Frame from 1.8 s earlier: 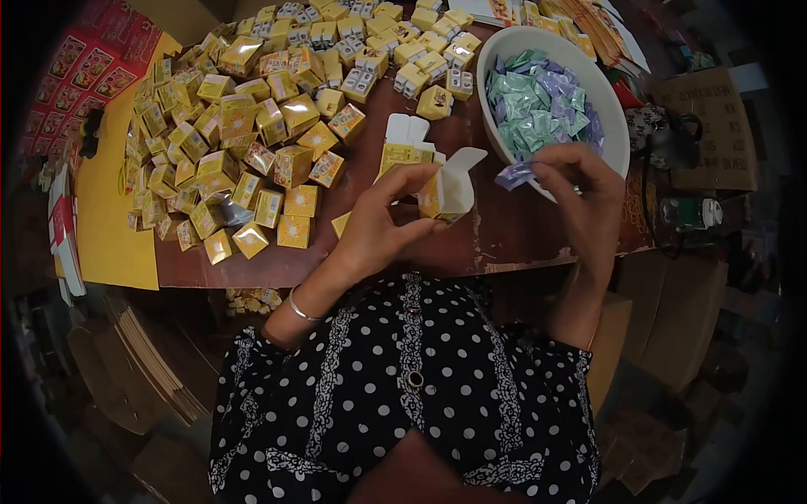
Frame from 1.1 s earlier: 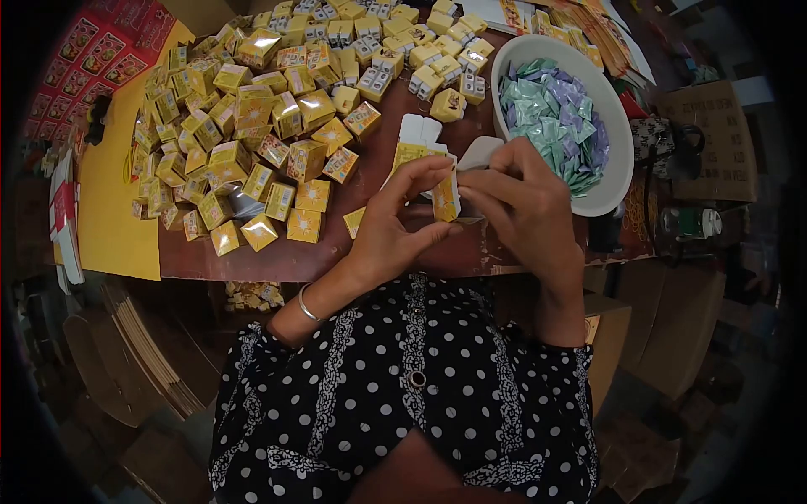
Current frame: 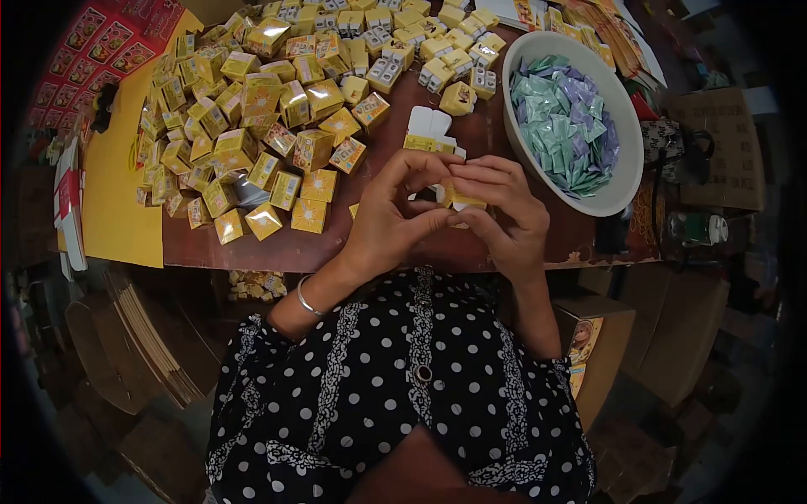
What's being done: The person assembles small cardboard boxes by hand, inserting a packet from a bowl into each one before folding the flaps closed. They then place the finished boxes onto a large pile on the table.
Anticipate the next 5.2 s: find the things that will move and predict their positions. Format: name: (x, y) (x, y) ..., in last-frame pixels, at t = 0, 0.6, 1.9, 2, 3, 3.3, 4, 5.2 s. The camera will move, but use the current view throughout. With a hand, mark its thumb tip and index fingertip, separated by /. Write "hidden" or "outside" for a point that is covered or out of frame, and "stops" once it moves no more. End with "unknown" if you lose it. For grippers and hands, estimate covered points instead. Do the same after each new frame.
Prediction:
small yellow cardboard box: (427, 144) (427, 144) (433, 148) (440, 149) (449, 179) (450, 183) (449, 207) (445, 208)
left hand: (457, 213)/(443, 170) (460, 221)/(452, 176) (448, 172)/(420, 117) (455, 176)/(425, 116) (462, 210)/(451, 135) (451, 223)/(446, 151) (444, 230)/(456, 206) (450, 226)/(450, 172)
right hand: (457, 214)/(457, 184) (471, 194)/(478, 193) (488, 184)/(486, 168) (484, 186)/(482, 170) (465, 196)/(474, 165) (476, 198)/(483, 164) (461, 222)/(461, 175) (467, 200)/(472, 195)

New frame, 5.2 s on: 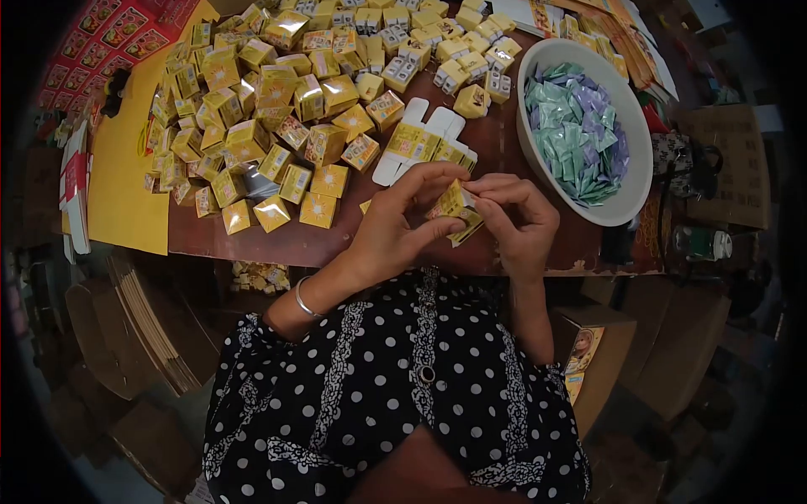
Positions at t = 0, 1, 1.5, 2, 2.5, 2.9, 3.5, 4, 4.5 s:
small yellow cardboard box: (456, 209) (454, 200) (454, 197) (460, 180) (441, 171) (444, 170) (448, 176) (452, 182) (473, 196)
green packet: hidden hidden hidden hidden hidden hidden (482, 167) (482, 179) (481, 191)
left hand: (460, 227)/(463, 174) (457, 198)/(458, 177) (460, 209)/(455, 167) (467, 209)/(463, 140) (446, 205)/(442, 141) (439, 206)/(445, 151) (450, 208)/(446, 145) (457, 217)/(457, 153) (461, 225)/(469, 167)
right hand: (479, 202)/(483, 198) (453, 223)/(468, 177) (453, 222)/(470, 180) (477, 190)/(492, 175) (568, 148)/(574, 132) (565, 142)/(568, 133) (509, 169)/(495, 146) (476, 172)/(479, 163) (466, 226)/(473, 149)

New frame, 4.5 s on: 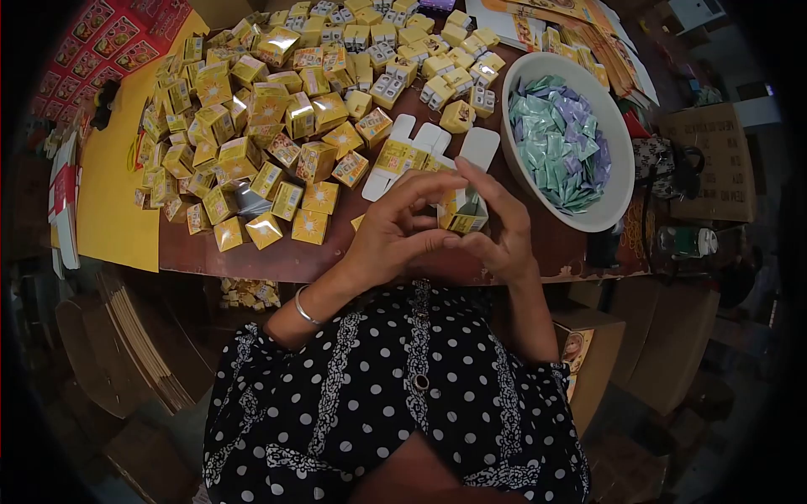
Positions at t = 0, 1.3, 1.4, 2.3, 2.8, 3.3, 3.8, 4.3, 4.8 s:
small yellow cardboard box: (462, 209) (448, 217) (447, 218) (252, 63) (302, 70) stops
small yellow cardboard box: (401, 159) (401, 159) (401, 159) (401, 159) (401, 159) (412, 157) (415, 152) (471, 200) (458, 234)
left hand: (452, 238)/(458, 183) (452, 232)/(444, 183) (449, 229)/(446, 185) (262, 80)/(255, 57) (423, 176)/(391, 148) (419, 174)/(380, 137) (417, 180)/(392, 126) (470, 236)/(466, 169) (452, 254)/(465, 224)
right hand: (457, 239)/(462, 165) (461, 203)/(466, 198) (460, 203)/(467, 198) (500, 192)/(497, 172) (519, 198)/(515, 185) (497, 200)/(492, 190) (484, 202)/(479, 193) (464, 221)/(482, 169) (462, 231)/(453, 197)

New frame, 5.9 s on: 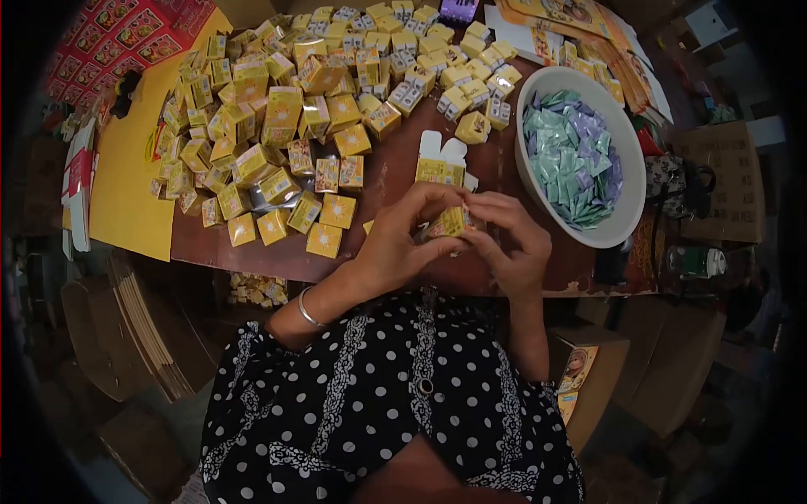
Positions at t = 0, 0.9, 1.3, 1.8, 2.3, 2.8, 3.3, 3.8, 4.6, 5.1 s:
small yellow cardboard box: (448, 223) (460, 231) (455, 232) (447, 234) (430, 258) (377, 276) (475, 202) (464, 209) (473, 241) (475, 219)
left hand: (458, 245)/(457, 200) (465, 242)/(461, 199) (461, 235)/(465, 208) (459, 235)/(462, 220) (430, 246)/(452, 216) (364, 284)/(400, 253) (469, 236)/(469, 176) (463, 240)/(477, 178) (469, 251)/(476, 224) (468, 236)/(463, 198)
right hand: (468, 231)/(474, 208) (479, 219)/(480, 210) (471, 228)/(476, 221) (463, 238)/(467, 229) (584, 167)/(584, 151) (548, 149)/(545, 138) (549, 173)/(557, 166) (496, 200)/(497, 199) (472, 238)/(477, 193) (471, 235)/(477, 203)

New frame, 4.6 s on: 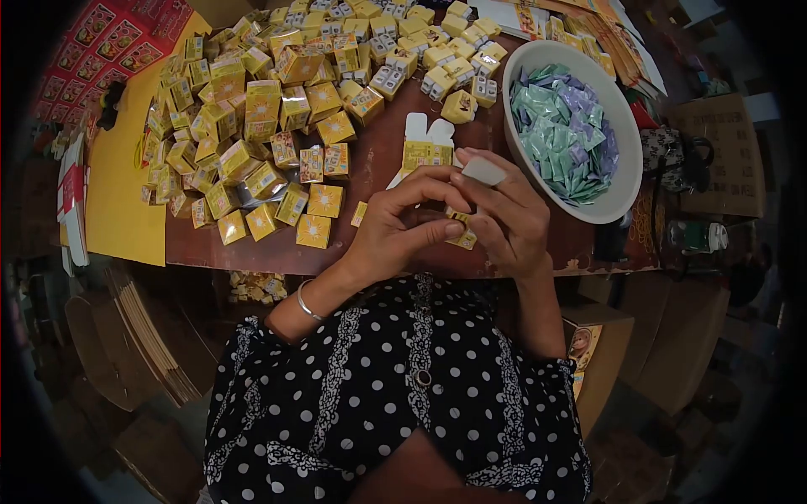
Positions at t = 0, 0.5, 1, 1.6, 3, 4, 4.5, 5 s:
small yellow cardboard box: (463, 222) (462, 199) (460, 208) (458, 214) hidden hidden hidden hidden
small yellow cardboard box: (426, 155) (426, 155) (426, 155) (426, 155) (437, 147) (456, 210) (444, 208) (440, 214)
left hand: (457, 233)/(463, 204) (456, 217)/(447, 177) (461, 220)/(454, 177) (454, 216)/(461, 190) (445, 180)/(423, 110) (444, 240)/(458, 191) (440, 230)/(435, 198) (442, 233)/(443, 195)
right hand: (460, 219)/(461, 171) (459, 215)/(462, 181) (474, 194)/(483, 190) (466, 210)/(477, 202) (499, 196)/(492, 180) (456, 227)/(461, 166) (446, 221)/(443, 190) (444, 228)/(453, 200)

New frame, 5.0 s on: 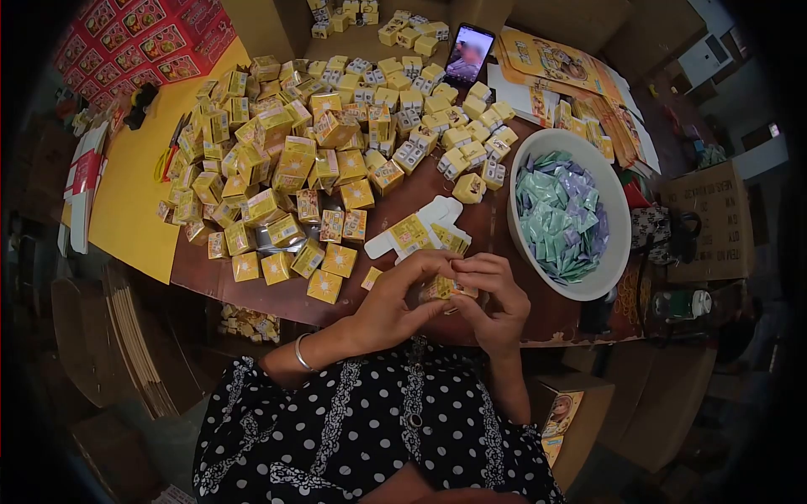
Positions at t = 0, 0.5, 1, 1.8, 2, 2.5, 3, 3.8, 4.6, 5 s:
small yellow cardboard box: (449, 290) (450, 295) (449, 293) (441, 262) (446, 282) (461, 281) (471, 234) (455, 206) (455, 250) (467, 264)
green packet: hidden hidden hidden hidden hidden hidden hidden (567, 210) (515, 241) (476, 263)
left hand: (447, 305)/(451, 273) (449, 305)/(453, 269) (449, 302)/(463, 274) (436, 276)/(423, 250) (433, 299)/(444, 247) (448, 314)/(454, 266) (461, 267)/(463, 218) (455, 235)/(453, 192) (455, 279)/(466, 221) (455, 289)/(469, 236)
right hand: (449, 300)/(459, 278) (462, 289)/(469, 283) (465, 285)/(472, 281) (439, 302)/(459, 248) (457, 299)/(469, 259) (545, 246)/(548, 217) (551, 240)/(550, 209) (569, 223)/(579, 211) (479, 253)/(476, 241) (458, 300)/(472, 230)

